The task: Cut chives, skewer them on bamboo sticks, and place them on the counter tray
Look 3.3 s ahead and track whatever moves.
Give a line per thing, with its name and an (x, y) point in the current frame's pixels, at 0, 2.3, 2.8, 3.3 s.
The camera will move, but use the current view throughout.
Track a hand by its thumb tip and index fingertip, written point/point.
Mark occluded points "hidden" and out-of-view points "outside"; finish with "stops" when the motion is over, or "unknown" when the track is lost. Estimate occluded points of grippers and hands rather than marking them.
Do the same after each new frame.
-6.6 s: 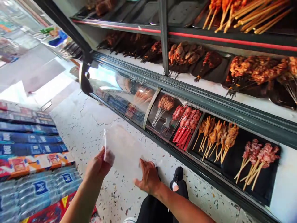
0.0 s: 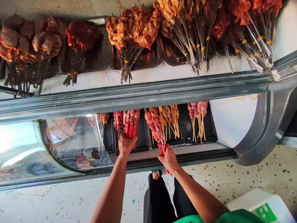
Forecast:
bunch of red-handled meat skewers: (157, 131) (138, 122) (138, 123) (138, 125)
right hand: (162, 154)/(162, 148) (140, 136)/(141, 128) (133, 138)/(135, 130) (137, 139)/(138, 136)

